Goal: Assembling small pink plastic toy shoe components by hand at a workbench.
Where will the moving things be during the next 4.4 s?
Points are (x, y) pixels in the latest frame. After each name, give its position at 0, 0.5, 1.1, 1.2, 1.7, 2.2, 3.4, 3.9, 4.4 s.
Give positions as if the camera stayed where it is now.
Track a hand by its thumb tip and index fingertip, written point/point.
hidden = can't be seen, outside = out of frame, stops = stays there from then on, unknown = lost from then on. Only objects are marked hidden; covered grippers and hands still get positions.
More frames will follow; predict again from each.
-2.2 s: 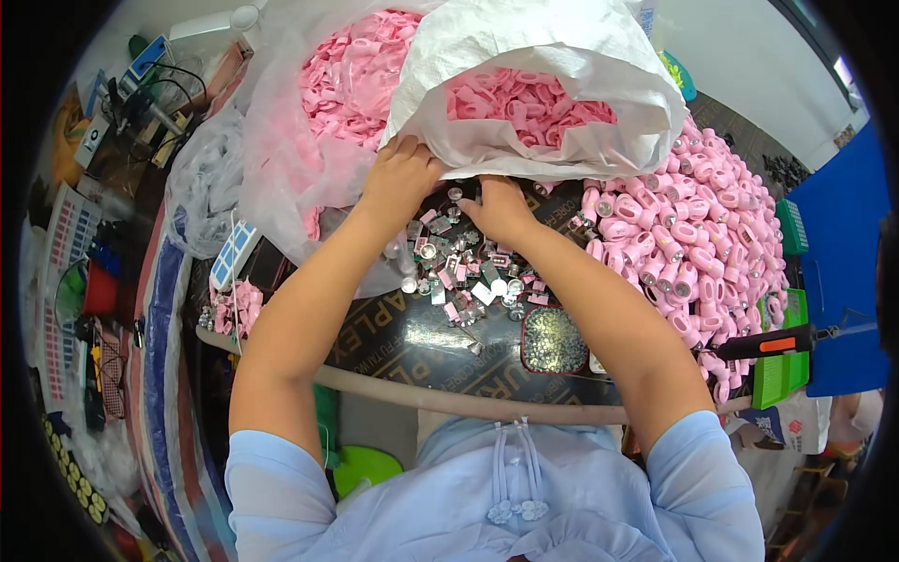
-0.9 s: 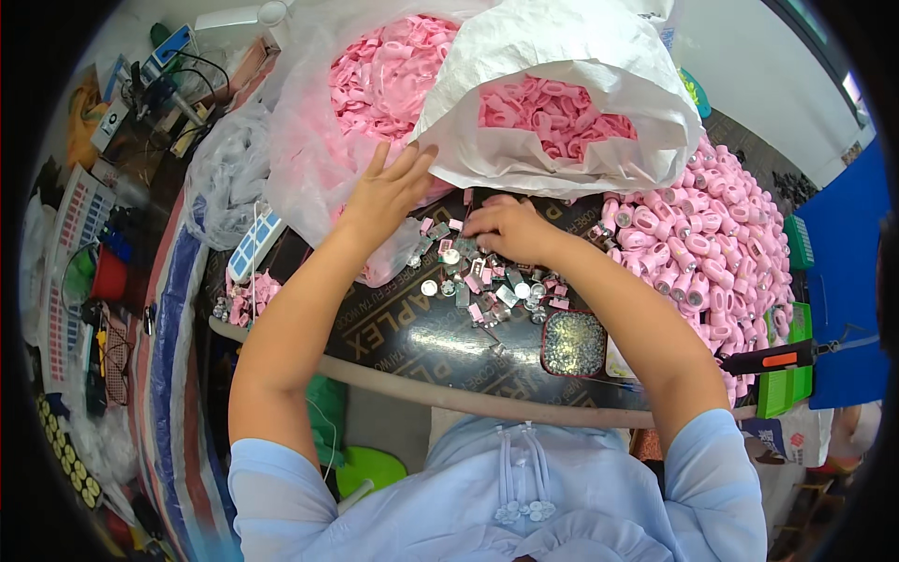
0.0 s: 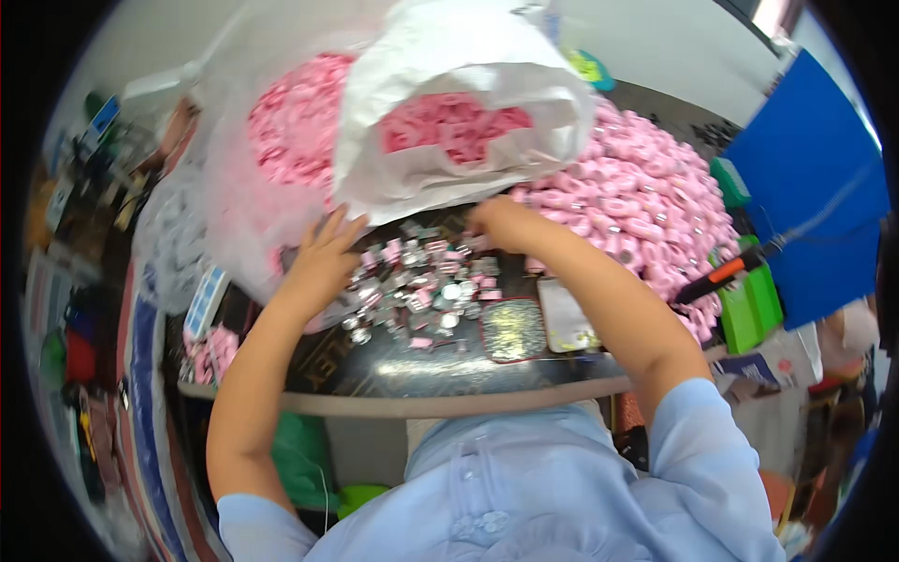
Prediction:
clear plastic bag of pink shells: (278, 162) (278, 162) (279, 171) (277, 174) (291, 171) (298, 175) (289, 146) (296, 147) (284, 148)
small LED battery module: hidden hidden (475, 240) (468, 237) (444, 307) hidden hidden hidden hidden
left hand: (344, 278)/(349, 270) (366, 345)/(349, 298) (315, 318)/(307, 301) (310, 316)/(307, 301) (276, 256)/(279, 246) (274, 287)/(223, 283) (229, 229)/(224, 207) (256, 286)/(249, 256) (257, 264)/(256, 238)
right hand: (486, 244)/(476, 234) (454, 253)/(445, 238) (474, 241)/(474, 232) (471, 245)/(469, 230) (446, 317)/(438, 302) (449, 332)/(437, 319) (282, 267)/(275, 252) (306, 234)/(295, 215) (281, 276)/(263, 280)

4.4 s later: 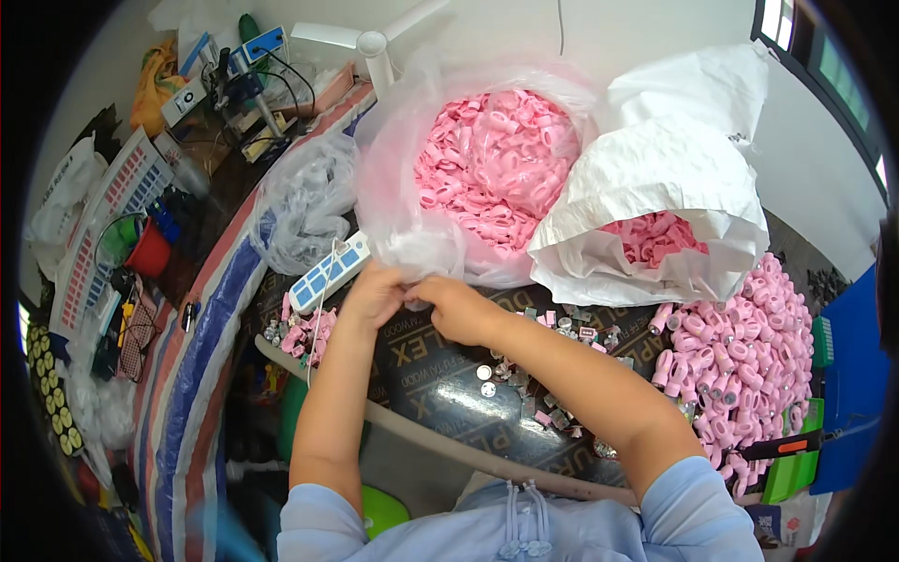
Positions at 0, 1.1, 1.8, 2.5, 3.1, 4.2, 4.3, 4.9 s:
clear plastic bag of pink shells: (471, 169) (479, 166) (471, 177) (477, 176) (481, 180) (497, 222) stops
pink plastic shell half: hidden hidden hidden hidden hidden (513, 277) (494, 269) (561, 453)
left hand: (411, 274)/(416, 246) (439, 252)/(436, 237) (415, 260)/(414, 265) (444, 262)/(448, 248) (489, 256)/(476, 249) (519, 285)/(509, 269) (500, 281)/(493, 269) (547, 461)/(558, 454)
right hand: (435, 298)/(415, 294) (465, 256)/(465, 243) (491, 290)/(496, 276) (500, 316)/(499, 287) (521, 300)/(511, 266) (637, 376)/(636, 362) (640, 387)/(641, 376) (625, 352)/(630, 343)

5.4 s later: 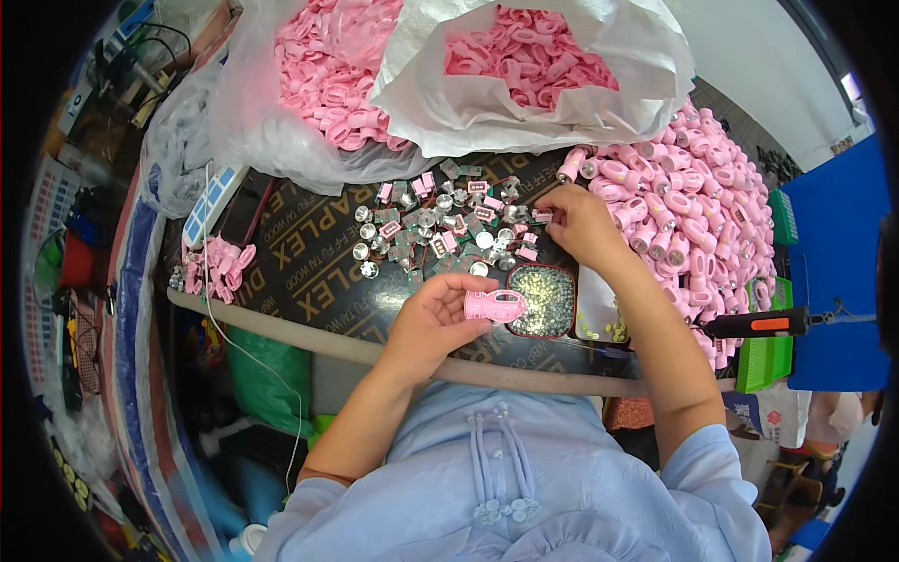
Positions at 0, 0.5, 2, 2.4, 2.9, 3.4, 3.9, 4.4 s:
pink plastic shell half: (494, 305) (504, 304) (486, 286) (474, 283) (483, 300) (484, 293) stops
small LED battery module: (542, 216) (526, 211) (491, 281) (475, 272) (502, 269) (506, 274) (494, 287) (491, 284)
left hand: (486, 324)/(484, 284) (493, 308)/(498, 275) (478, 290)/(469, 265) (483, 289)/(472, 264) (479, 284)/(486, 270) (495, 297)/(487, 293) (486, 298)/(487, 285) (493, 298)/(493, 274)
right hand: (549, 224)/(542, 205) (531, 224)/(539, 211) (504, 303)/(497, 271) (509, 288)/(522, 241) (519, 273)/(515, 272) (519, 283)/(520, 277) (510, 297)/(510, 288) (508, 296)/(509, 286)

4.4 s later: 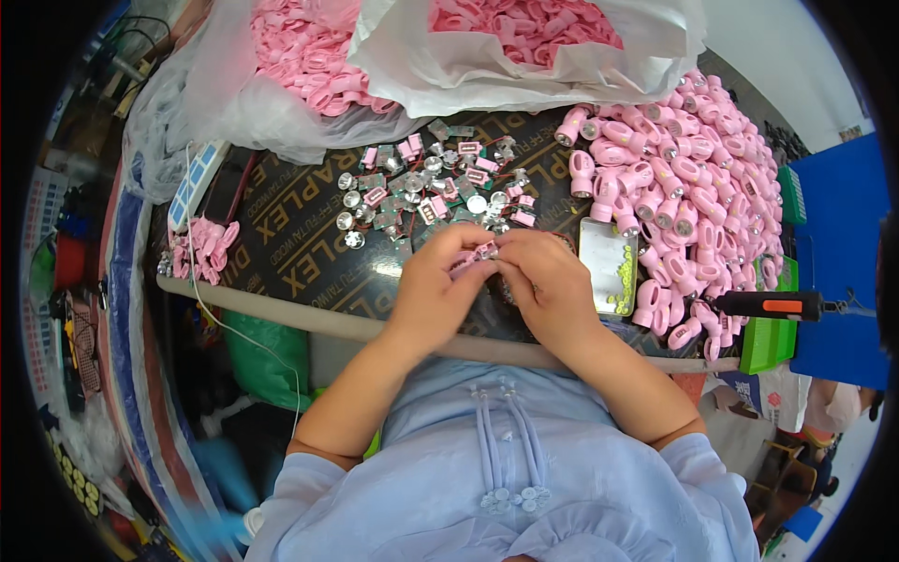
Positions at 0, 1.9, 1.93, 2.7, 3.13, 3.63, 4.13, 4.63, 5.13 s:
pink plastic shell half: (472, 260) (511, 277) (511, 277) (473, 235) (451, 248) (456, 250) (472, 254) (463, 260) (475, 270)
small LED battery module: (486, 251) hidden hidden (482, 229) (461, 243) (465, 245) (477, 250) (467, 256) hidden
pink plastic shell half: hidden hidden hidden hidden hidden (534, 25) (544, 173) (529, 168) (474, 258)
left hand: (488, 267)/(488, 240) (515, 258)/(524, 251) (514, 257)/(523, 251) (462, 229)/(464, 219) (439, 249)/(442, 235) (442, 254)/(445, 238) (475, 281)/(472, 236) (466, 285)/(463, 236) (475, 289)/(466, 225)
right hand: (505, 265)/(506, 254) (543, 282)/(542, 278) (542, 282)/(541, 277) (513, 145)/(507, 139) (514, 43)/(491, 21) (526, 39)/(522, 26) (559, 187)/(549, 176) (543, 199)/(542, 170) (508, 279)/(491, 242)

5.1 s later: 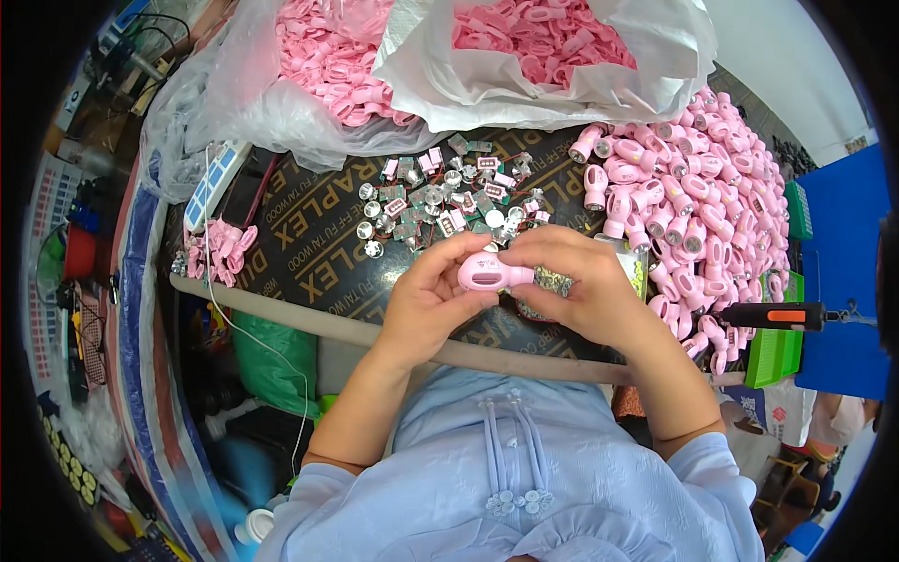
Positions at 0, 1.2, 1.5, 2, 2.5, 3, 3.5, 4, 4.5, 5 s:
pink plastic shell half: (492, 282) (502, 283) (504, 286) (505, 284) (510, 288) (533, 286) (562, 288) (596, 271) stops
pink plastic shell half: (492, 271) (501, 268) (503, 271) (507, 269) (510, 273) (534, 270) (564, 273) (600, 257) stops
left hand: (490, 301)/(484, 239) (465, 274)/(487, 240) (474, 272)/(491, 245) (480, 269)/(490, 243) (475, 272)/(493, 246) (499, 268)/(523, 244) (537, 270)/(556, 247) (534, 282)/(530, 280) (531, 279)/(536, 274) (539, 260)/(544, 251)
right hand: (523, 292)/(508, 256) (519, 298)/(514, 252) (521, 300)/(516, 253) (527, 294)/(520, 244) (522, 301)/(518, 255) (543, 303)/(547, 255) (569, 296)/(578, 258) (599, 284)/(614, 247) stops

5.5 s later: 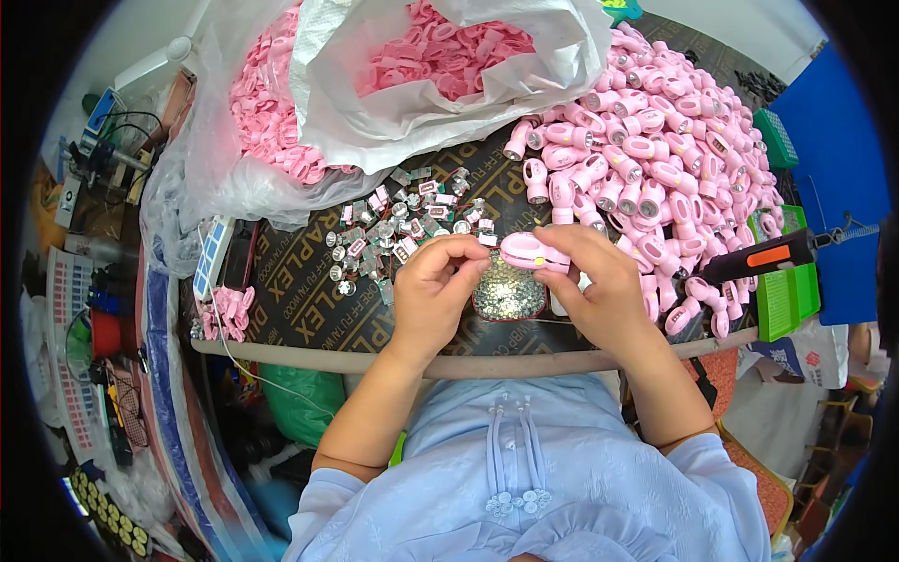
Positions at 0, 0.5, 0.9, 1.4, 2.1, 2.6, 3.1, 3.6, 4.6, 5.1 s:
pink plastic shell half: (532, 261) (525, 265) (528, 261) (516, 266) (500, 255) (687, 127) hidden hidden hidden hidden
pink plastic shell half: (534, 247) (525, 251) (527, 248) (516, 253) (502, 245) (686, 120) hidden hidden hidden hidden
small LED battery module: hidden hidden hidden hidden hidden hidden (482, 216) (463, 225) (460, 196) (451, 215)
pink plastic shell half: hidden hidden hidden hidden hidden hidden hidden hidden (410, 248) (482, 289)
left hand: (482, 265)/(481, 254) (481, 265)/(483, 256) (482, 268)/(483, 255) (502, 281)/(503, 234) (496, 233)/(500, 253) (425, 236)/(426, 218) (474, 221)/(468, 208) (452, 226)/(453, 216) (419, 257)/(413, 216) (483, 289)/(489, 271)
right hand: (544, 274)/(543, 234) (536, 274)/(536, 234) (538, 268)/(538, 233) (533, 281)/(530, 235) (507, 227)/(516, 249) (695, 133)/(696, 120) (534, 224)/(534, 203) (473, 234)/(465, 213) (457, 218)/(465, 205) (452, 232)/(459, 219)

